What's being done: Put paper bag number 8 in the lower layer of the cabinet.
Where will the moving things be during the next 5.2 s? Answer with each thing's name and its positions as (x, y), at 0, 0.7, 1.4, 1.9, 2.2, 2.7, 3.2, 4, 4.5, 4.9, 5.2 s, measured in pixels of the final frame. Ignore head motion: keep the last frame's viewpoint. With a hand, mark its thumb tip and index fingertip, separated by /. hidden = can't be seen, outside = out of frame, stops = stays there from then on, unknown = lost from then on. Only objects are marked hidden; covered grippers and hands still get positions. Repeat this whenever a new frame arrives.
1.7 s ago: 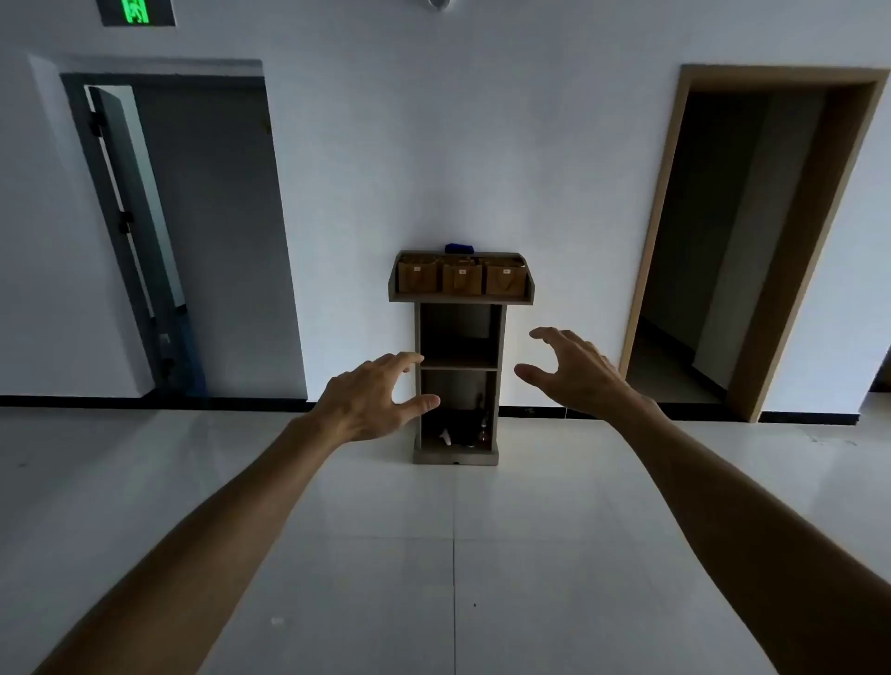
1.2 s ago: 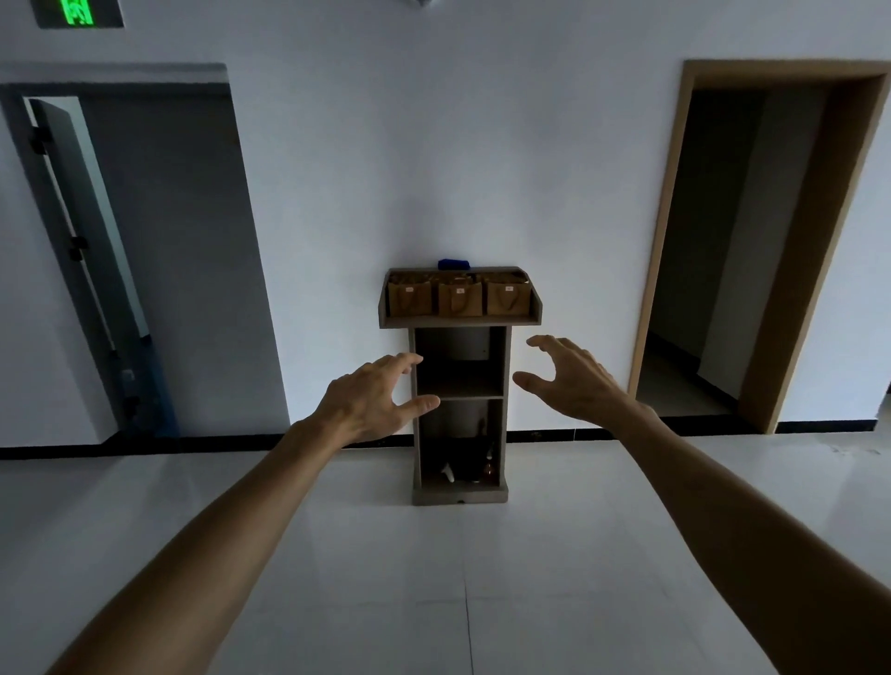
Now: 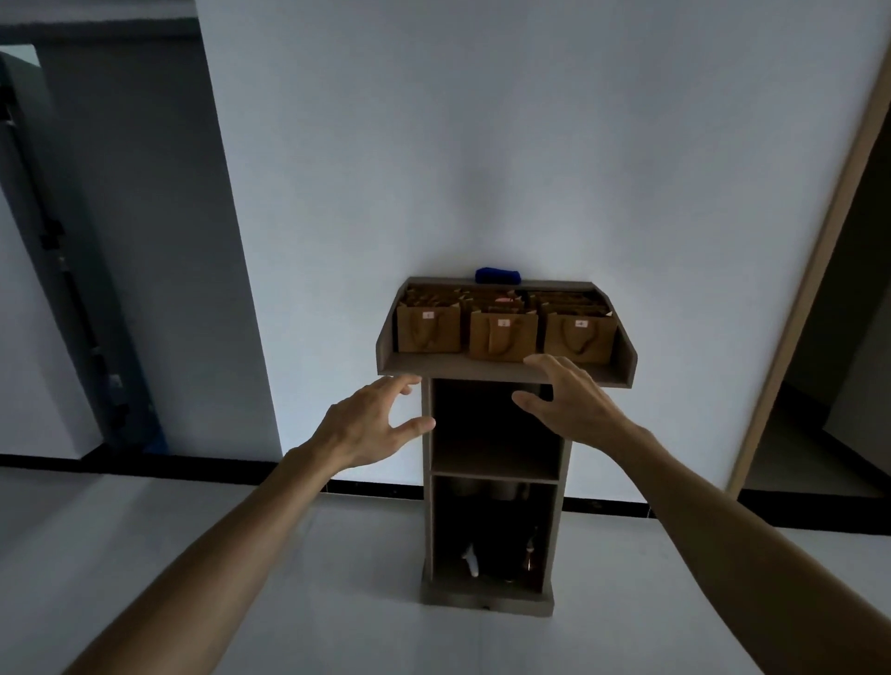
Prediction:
brown paper bag number 8: hidden (434, 303) (434, 303) (434, 303) (434, 303) (435, 307) (433, 312) (435, 312) (433, 310) (436, 293) (437, 263)
left hand: (430, 415)/(418, 373) (433, 328)/(430, 308) (434, 301)/(431, 294) (414, 298)/(417, 296) (418, 296)/(422, 293) (424, 300)/(426, 302) (421, 299)/(423, 296) (421, 297)/(423, 301) (420, 297)/(422, 302) (417, 282)/(414, 274) (414, 263)/(398, 253)
right hand: (512, 396)/(525, 359) (477, 318)/(487, 301) (455, 293)/(456, 286) (448, 302)/(447, 304) (444, 309)/(444, 310) (448, 291)/(447, 290) (446, 306)/(443, 306) (445, 303)/(447, 300) (436, 303)/(443, 305) (441, 278)/(446, 287) (447, 248)/(450, 256)

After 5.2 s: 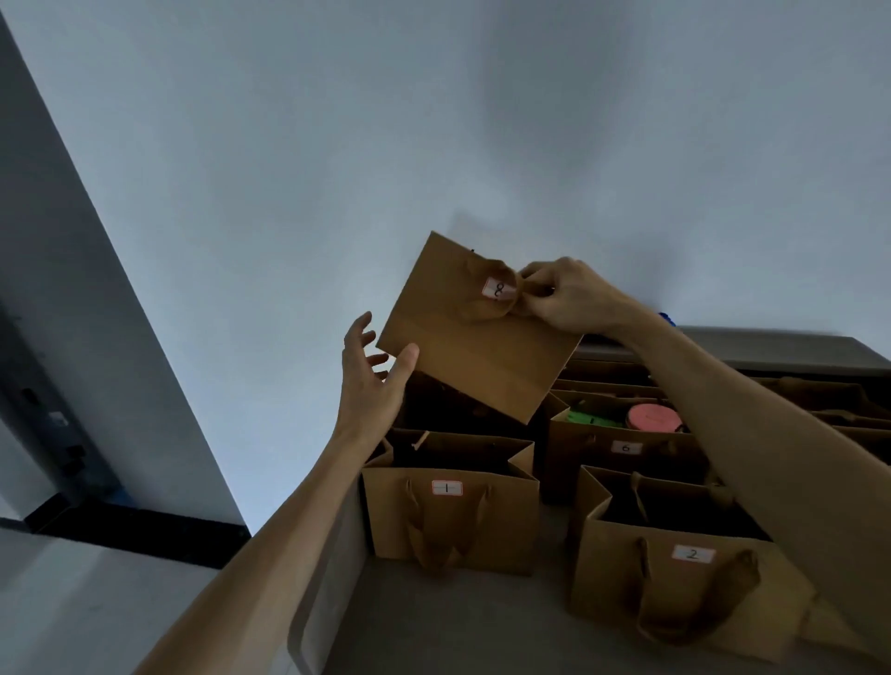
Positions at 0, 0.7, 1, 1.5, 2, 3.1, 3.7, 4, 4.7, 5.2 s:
brown paper bag number 8: (480, 327) (466, 338) (458, 334) (451, 418) outside outside outside outside outside outside
left hand: (414, 344)/(373, 311) (382, 336)/(406, 328) (372, 347)/(400, 337) (346, 404)/(398, 381) (512, 598)/(559, 560) outside outside outside outside outside
right hand: (507, 296)/(515, 318) (538, 339)/(527, 273) (540, 354)/(567, 246) (520, 497)/(562, 379) outside outside outside outside outside outside

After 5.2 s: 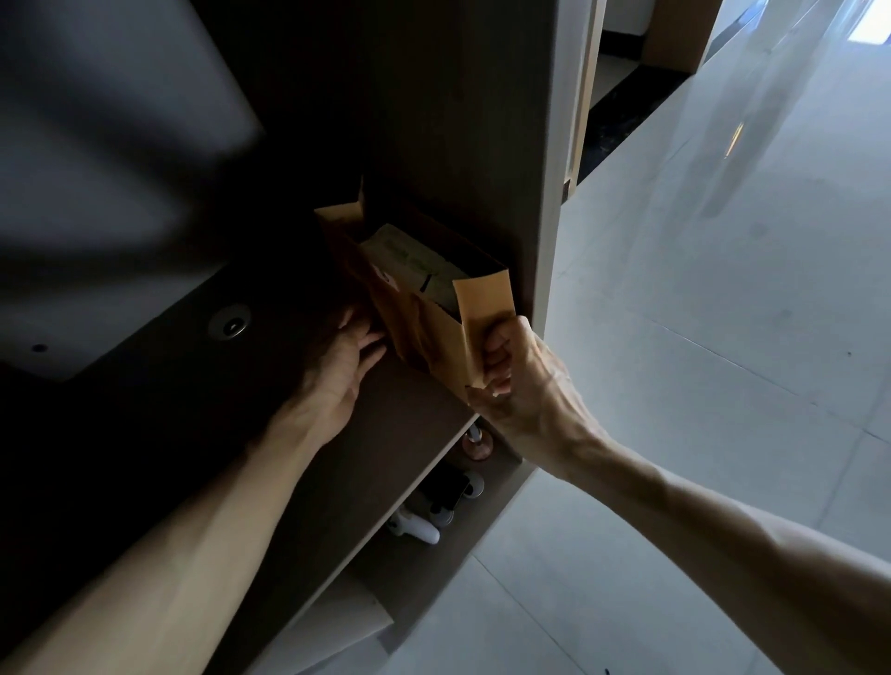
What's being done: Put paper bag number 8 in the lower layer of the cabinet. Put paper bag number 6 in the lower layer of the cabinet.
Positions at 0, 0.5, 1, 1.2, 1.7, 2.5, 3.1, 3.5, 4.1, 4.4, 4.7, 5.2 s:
brown paper bag number 8: (422, 303) (463, 316) stops
left hand: (369, 318)/(363, 296) (373, 369)/(397, 369) unknown
right hand: (467, 395)/(485, 351) (561, 391)/(571, 375) unknown

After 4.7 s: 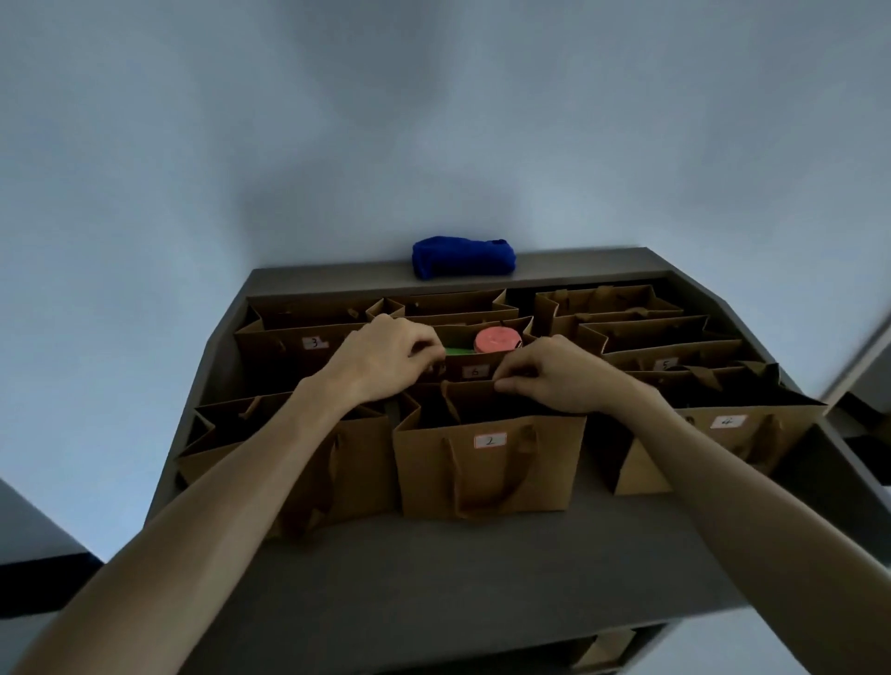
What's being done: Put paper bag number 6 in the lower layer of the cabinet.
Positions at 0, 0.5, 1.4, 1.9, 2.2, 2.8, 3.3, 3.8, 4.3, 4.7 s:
brown paper bag number 6: (473, 365) (472, 367) (473, 367) (474, 366) (470, 367) (477, 251) (438, 267) (528, 380) outside outside
left hand: (440, 349)/(445, 349) (432, 368)/(434, 342) (436, 361)/(432, 356) (432, 355)/(430, 337) (429, 348)/(420, 318) (407, 264)/(365, 251) (382, 254)/(363, 242) (456, 353)/(442, 322) outside/(641, 550) outside
right hand: (499, 382)/(490, 381) (513, 345)/(506, 335) (512, 366)/(491, 336) (505, 373)/(481, 335) (497, 372)/(476, 344) (525, 256)/(526, 222) (495, 284)/(511, 241) (605, 440)/(636, 378) outside outside

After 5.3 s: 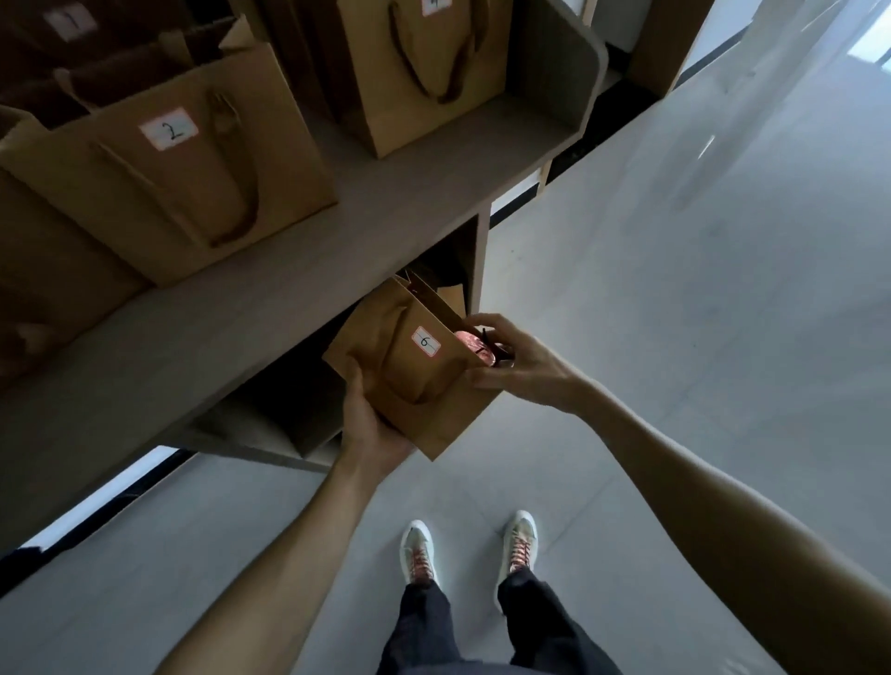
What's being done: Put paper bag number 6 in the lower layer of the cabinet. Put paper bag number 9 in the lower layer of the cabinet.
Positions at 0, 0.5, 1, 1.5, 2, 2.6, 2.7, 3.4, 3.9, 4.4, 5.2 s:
brown paper bag number 6: (415, 362) (384, 348) (385, 349) (393, 328) (391, 325) (409, 335) stops
brown paper bag number 7: (74, 32) (74, 32) (74, 32) (74, 32) (74, 32) (74, 32) (74, 32) (74, 32) (74, 32) (108, 57) (138, 56)
left hand: (359, 358)/(414, 355) (346, 346)/(369, 350) (346, 344)/(364, 348) (348, 322)/(359, 322) (352, 312)/(355, 310) (386, 331)/(395, 326) (401, 318)/(409, 312) (37, 31)/(59, 2) outside (2, 41)/outside (9, 33)/(0, 1)
right hand: (471, 372)/(464, 327) (408, 368)/(419, 328) (419, 343)/(437, 333) (429, 349)/(416, 342) (423, 349)/(408, 328) (472, 296)/(469, 285) (485, 265)/(481, 253) outside outside outside (183, 8)/(179, 10)

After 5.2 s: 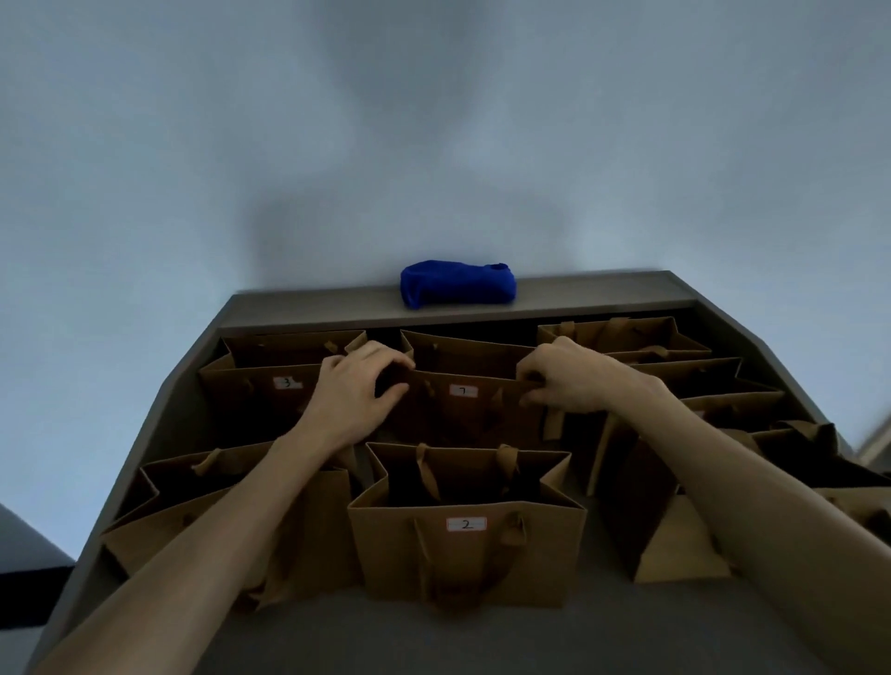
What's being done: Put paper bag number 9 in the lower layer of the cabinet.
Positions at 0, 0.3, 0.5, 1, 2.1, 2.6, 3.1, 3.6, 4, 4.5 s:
brown paper bag number 7: (466, 397) (461, 401) (461, 400) (447, 402) (486, 412) stops
brown paper bag number 4: (759, 515) (759, 515) (759, 515) (759, 515) (692, 529) (698, 553) (702, 560) stops
brown paper bag number 5: (703, 390) (703, 390) (703, 390) (703, 390) (703, 390) (703, 390) (674, 417) (698, 452) (681, 430) (670, 428)
left hand: (406, 384)/(415, 365) (406, 399)/(414, 394) (399, 403)/(405, 398) (389, 388)/(395, 376) (635, 413)/(657, 412) (637, 399)/(643, 387) (613, 392)/(613, 381) (593, 450)/(604, 452) (615, 375)/(621, 373) (568, 359)/(575, 349)
right hand: (519, 397)/(515, 396) (526, 405)/(526, 401) (523, 403)/(521, 393) (521, 387)/(503, 370) (714, 429)/(689, 426) (729, 461)/(709, 455) (745, 395)/(727, 390) (733, 418)/(730, 413) (738, 397)/(715, 398) (717, 396)/(693, 392)

